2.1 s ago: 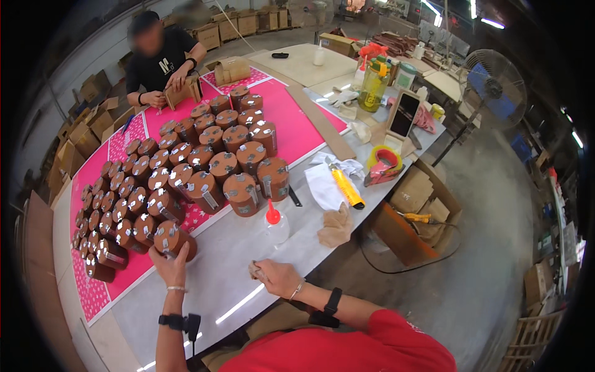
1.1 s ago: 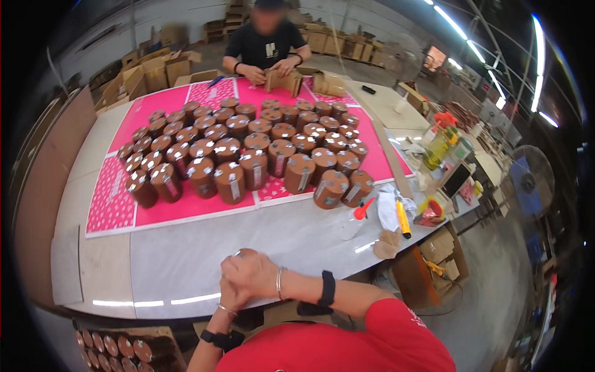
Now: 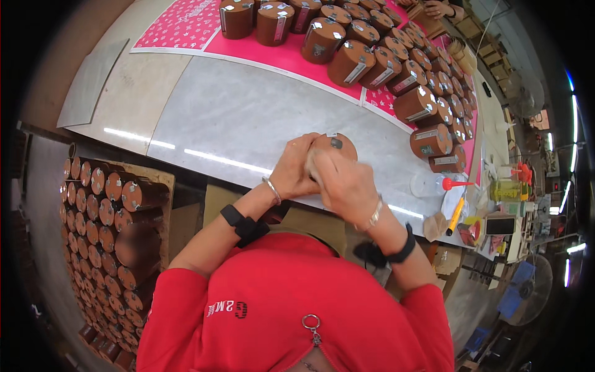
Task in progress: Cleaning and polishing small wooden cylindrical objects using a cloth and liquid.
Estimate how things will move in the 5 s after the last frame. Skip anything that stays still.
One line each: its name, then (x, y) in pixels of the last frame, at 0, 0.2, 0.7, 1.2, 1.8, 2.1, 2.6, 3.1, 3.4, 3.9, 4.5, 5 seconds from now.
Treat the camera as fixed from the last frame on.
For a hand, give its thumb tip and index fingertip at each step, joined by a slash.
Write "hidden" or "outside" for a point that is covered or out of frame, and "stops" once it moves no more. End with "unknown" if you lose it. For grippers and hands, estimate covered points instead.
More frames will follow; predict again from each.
brown wooden cylinder with metal strips: (333, 155) (325, 157) (330, 158) (328, 155) (324, 156) (316, 154) (319, 145) (314, 139) (306, 136) (319, 143) (329, 142) (335, 152)
crumpled beige cloth: (314, 165) (340, 145) (346, 173) (318, 176) (340, 141) (312, 159) (357, 167) (339, 130) (322, 131) (322, 137) (322, 145) (358, 132)
left hand: (332, 179)/(321, 135) (332, 181)/(321, 136) (331, 182)/(319, 135) (327, 177)/(314, 134) (331, 180)/(318, 133) (316, 184)/(309, 141) (320, 175)/(315, 131) (305, 167)/(290, 124) (298, 168)/(280, 126) (311, 176)/(292, 136) (318, 173)/(305, 133) (323, 180)/(317, 139)
right hand: (323, 172)/(317, 162) (339, 149)/(341, 139) (345, 180)/(345, 168) (321, 187)/(323, 182) (343, 146)/(351, 141) (316, 173)/(315, 165) (353, 182)/(357, 168) (335, 138)/(342, 133) (317, 141)/(320, 132) (312, 154)/(314, 146) (321, 147)/(319, 139) (353, 130)/(360, 130)

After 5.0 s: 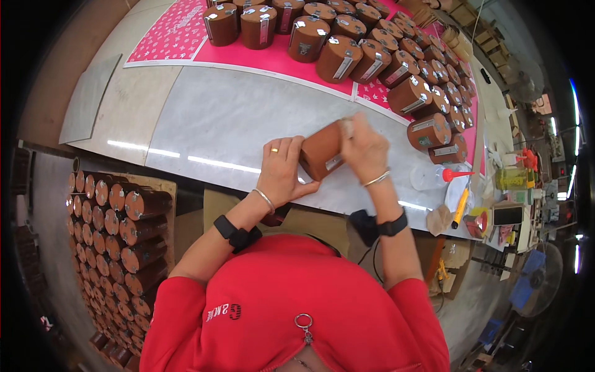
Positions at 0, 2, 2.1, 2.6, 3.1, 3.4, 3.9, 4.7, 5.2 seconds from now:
brown wooden cylinder with metal strips: (325, 150) (332, 156) (334, 158) (335, 165) (332, 170) (338, 176) (322, 155) (326, 158) (332, 157)
crumpled beige cloth: (347, 128) (328, 146) (333, 147) (360, 142) (355, 158) (384, 151) (300, 163) (316, 155) (348, 128)
left hand: (317, 179)/(306, 139) (317, 185)/(314, 141) (319, 185)/(315, 142) (322, 189)/(320, 147) (326, 199)/(316, 149) (321, 196)/(325, 150) (326, 188)/(317, 131) (331, 187)/(322, 135) (337, 186)/(329, 132)
right hand: (342, 126)/(349, 126) (329, 147)/(331, 144) (333, 145)/(336, 144) (359, 142)/(362, 139) (350, 157)/(357, 155) (379, 148)/(387, 146) (309, 170)/(304, 159) (325, 159)/(324, 148) (341, 134)/(344, 128)

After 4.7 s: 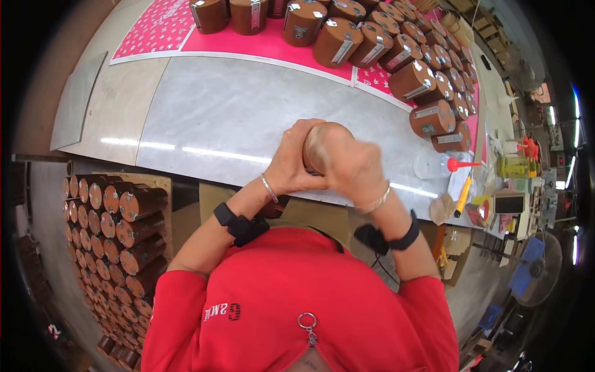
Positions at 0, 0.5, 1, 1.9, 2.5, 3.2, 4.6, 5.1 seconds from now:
brown wooden cylinder with metal strips: (327, 149) (333, 148) (337, 142) outside (156, 366) (147, 362) hidden hidden
brown wooden cylinder with metal strips: (209, 13) (209, 13) (209, 13) (209, 13) (209, 13) hidden (219, 49) (285, 132)
crumpled beige cloth: (317, 147) (351, 117) hidden hidden hidden hidden (380, 164) (290, 150)
left hand: (333, 179)/(323, 124) (339, 178)/(330, 121) (335, 172)/(323, 128) outside (157, 365)/outside (171, 365)/outside (236, 66)/(206, 41) (297, 161)/(271, 110)
right hand: (327, 151)/(326, 139) (343, 124)/(347, 118) (381, 145)/(384, 137) (256, 250)/(254, 244) (253, 237)/(252, 234) (349, 150)/(347, 142) (375, 163)/(379, 156) (304, 146)/(299, 134)

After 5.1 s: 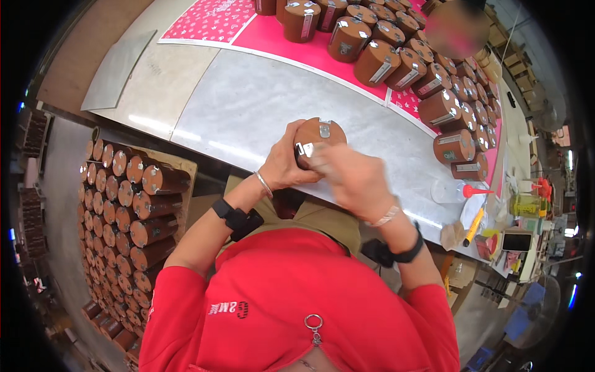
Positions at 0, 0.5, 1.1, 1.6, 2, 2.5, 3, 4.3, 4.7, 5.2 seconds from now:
brown wooden cylinder with metal strips: (319, 144) (314, 145) (318, 143) (316, 145) (313, 146) (320, 143) (321, 145) (341, 147) (335, 148) (351, 149)
crumpled beige cloth: (321, 162) (319, 122) (341, 158) (309, 136) (303, 133) (331, 160) (345, 189) (361, 124) (353, 125) (322, 148)
left hand: (324, 174)/(308, 121) (328, 176)/(314, 123) (328, 175)/(311, 122) (326, 175)/(310, 123) (326, 178)/(314, 126) (323, 175)/(308, 122) (327, 173)/(310, 121) (325, 172)/(310, 128) (325, 180)/(302, 134) (327, 177)/(321, 133)
right hand: (335, 160)/(332, 148) (322, 138)/(322, 129) (340, 155)/(345, 148) (321, 143)/(321, 135) (311, 140)/(315, 130) (331, 171)/(334, 163) (344, 192)/(346, 186) (345, 136)/(348, 129) (348, 127)/(353, 125) (335, 149)/(337, 142)

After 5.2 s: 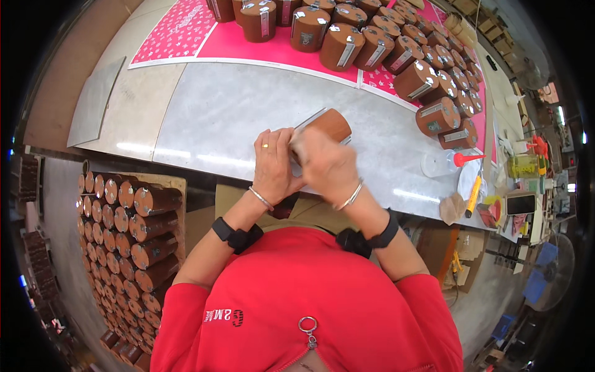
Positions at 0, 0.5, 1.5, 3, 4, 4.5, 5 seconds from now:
brown wooden cylinder with metal strips: (322, 136) (319, 141) (328, 147) (338, 151) (313, 156) (321, 149) (326, 149)
crumpled beige cloth: (297, 141) (347, 114) (355, 120) (371, 128) (369, 141) (341, 125) (320, 160)
left hand: (311, 170)/(295, 127) (314, 176)/(291, 132) (321, 178)/(305, 136) (327, 185)/(310, 136) (317, 179)/(319, 121) (331, 177)/(313, 122) (331, 178)/(312, 122)
right hand: (311, 141)/(312, 133) (346, 114)/(350, 110) (346, 123)/(353, 122) (366, 131)/(369, 125) (368, 136)/(376, 134) (334, 136)/(335, 130) (327, 161)/(326, 153)

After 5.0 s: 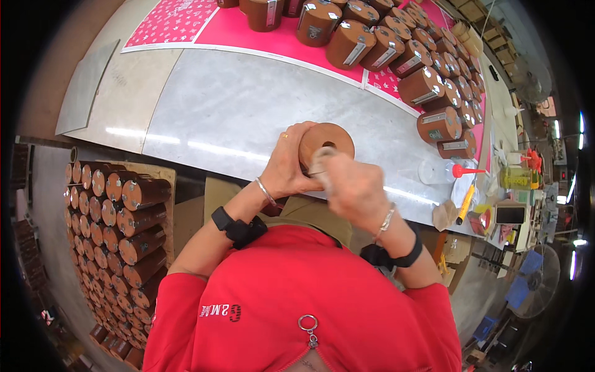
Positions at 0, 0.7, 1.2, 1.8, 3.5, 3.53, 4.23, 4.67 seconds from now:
brown wooden cylinder with metal strips: (326, 151) (327, 148) (329, 150) (330, 144) (321, 142) (331, 141) (143, 341) outside
crumpled beige cloth: (322, 164) (349, 154) (328, 166) (312, 167) (358, 123) (369, 129) hidden hidden
left hand: (329, 180)/(314, 122) (333, 176)/(317, 122) (334, 178)/(319, 124) (327, 171)/(314, 118) (332, 173)/(319, 122) (334, 172)/(320, 121) (150, 333)/(141, 339) outside
right hand: (328, 165)/(328, 157) (343, 160)/(348, 154) (328, 170)/(332, 165) (319, 177)/(317, 169) (356, 126)/(352, 119) (359, 130)/(352, 122) (359, 120)/(363, 108) (372, 98)/(376, 86)

